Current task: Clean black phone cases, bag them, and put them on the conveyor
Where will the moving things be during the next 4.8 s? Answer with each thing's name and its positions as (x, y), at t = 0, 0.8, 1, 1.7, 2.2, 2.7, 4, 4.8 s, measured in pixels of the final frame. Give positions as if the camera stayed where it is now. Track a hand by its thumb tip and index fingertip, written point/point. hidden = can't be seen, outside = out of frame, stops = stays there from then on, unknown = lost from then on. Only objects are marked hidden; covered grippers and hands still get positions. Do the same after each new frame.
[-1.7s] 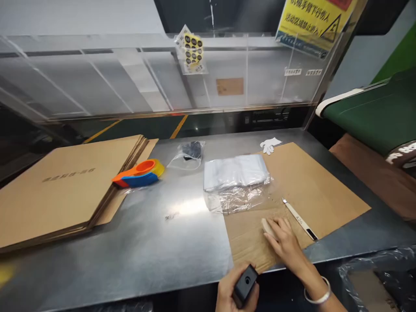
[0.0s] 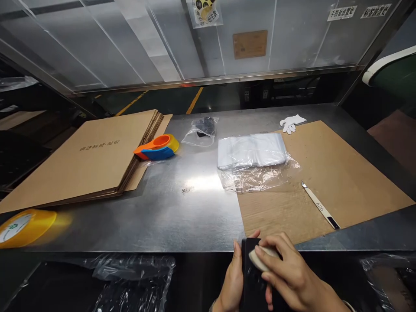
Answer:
black plastic phone case: (257, 276) (256, 280) (255, 279) (257, 276) (251, 265) (242, 251) (262, 266) (246, 261)
beige wedge-shaped cleaning block: (263, 257) (275, 238) (277, 242) (273, 244) (258, 265) (256, 280) (289, 211) (289, 211)
left hand: (240, 239)/(260, 230) (243, 239)/(278, 275) (245, 239)/(275, 290) (241, 242)/(252, 231) (235, 232)/(252, 223) (229, 224)/(239, 216) (263, 255)/(265, 238) (234, 230)/(256, 242)
right hand: (267, 271)/(250, 249) (281, 247)/(270, 230) (280, 250)/(270, 230) (277, 257)/(262, 239) (260, 278)/(245, 258) (264, 292)/(251, 269) (268, 242)/(264, 233) (316, 203)/(321, 194)

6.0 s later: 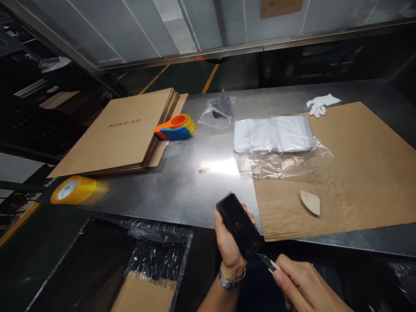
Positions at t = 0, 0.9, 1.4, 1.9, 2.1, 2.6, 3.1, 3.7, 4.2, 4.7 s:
black plastic phone case: (240, 226) (233, 228) (232, 230) (225, 232) (224, 234) (223, 239) (224, 232) (236, 231) (237, 227) (237, 232)
cream utility knife: (276, 271) (272, 270) (271, 272) (273, 270) (270, 271) (270, 272) (271, 267) (286, 272) (275, 276) (282, 261)
left hand: (218, 209)/(233, 196) (210, 224)/(220, 201) (209, 228)/(218, 203) (199, 235)/(207, 208) (198, 238)/(204, 211) (194, 253)/(199, 217) (197, 238)/(203, 211) (212, 219)/(235, 210) (217, 213)/(240, 211) (216, 214)/(228, 196)
right hand: (274, 271)/(283, 295) (269, 272)/(278, 291) (268, 273)/(277, 293) (279, 275)/(266, 260) (278, 273)/(266, 255) (280, 274)/(266, 258) (285, 273)/(268, 249) (273, 269)/(261, 256) (271, 261)/(267, 275) (288, 267)/(280, 260)

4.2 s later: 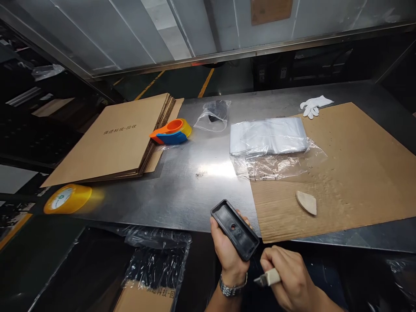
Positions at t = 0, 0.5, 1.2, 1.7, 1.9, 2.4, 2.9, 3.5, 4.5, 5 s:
black plastic phone case: (235, 230) (234, 235) (235, 236) (236, 235) (239, 235) (243, 234) (243, 235) (243, 236) (264, 244) (270, 252)
cream utility knife: (271, 277) (278, 263) (279, 263) (283, 258) (281, 260) (282, 261) (281, 263) (281, 247) (274, 266) (277, 261)
left hand: (214, 217)/(237, 213) (212, 218)/(224, 200) (212, 221)/(224, 202) (215, 216)/(226, 200) (221, 214)/(232, 199) (227, 212)/(238, 199) unknown
right hand: (268, 263)/(265, 277) (285, 268)/(278, 262) (283, 268)/(276, 256) (288, 261)/(284, 266) (284, 260)/(294, 278) (282, 261)/(291, 273) (278, 261)/(289, 278) (267, 249)/(274, 260) (265, 272)/(277, 279) (267, 266)/(284, 278)

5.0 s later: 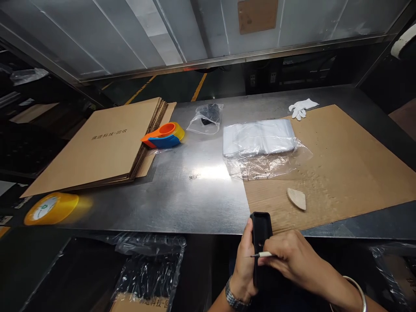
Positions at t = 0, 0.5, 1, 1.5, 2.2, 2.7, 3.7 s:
black plastic phone case: (262, 246) (265, 253) (268, 261) (270, 258) (259, 249) (252, 240) (272, 253)
cream utility knife: (268, 254) (279, 226) (290, 206) (283, 219) (284, 259) (308, 274) (295, 228)
right hand: (259, 259)/(275, 269) (265, 231)/(270, 236) (275, 209)/(279, 220) (271, 223)/(279, 235) (285, 254)/(260, 246) (290, 277)/(281, 288) (278, 234)/(274, 233)

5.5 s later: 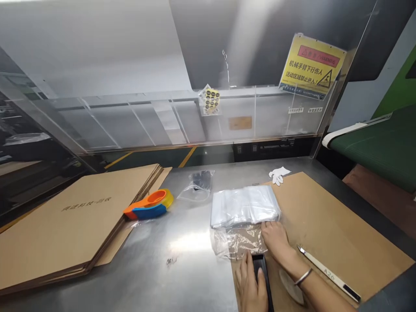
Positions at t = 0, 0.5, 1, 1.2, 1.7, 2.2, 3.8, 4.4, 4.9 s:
black plastic phone case: (262, 281) (262, 263) (262, 263) (262, 263) (262, 263) (262, 263) (262, 290) outside outside
small clear plastic bag: hidden hidden hidden hidden hidden (262, 217) (241, 271) (253, 273) (249, 277)
left hand: (254, 269)/(249, 252) (263, 232)/(263, 225) (265, 218)/(267, 220) (265, 212)/(267, 217) unknown
right hand: (258, 230)/(261, 228) (258, 217)/(261, 215) (259, 213)/(260, 210) (260, 209)/(263, 212) (267, 217)/(263, 224) (274, 229)/(275, 235) (275, 308)/(273, 298) outside outside

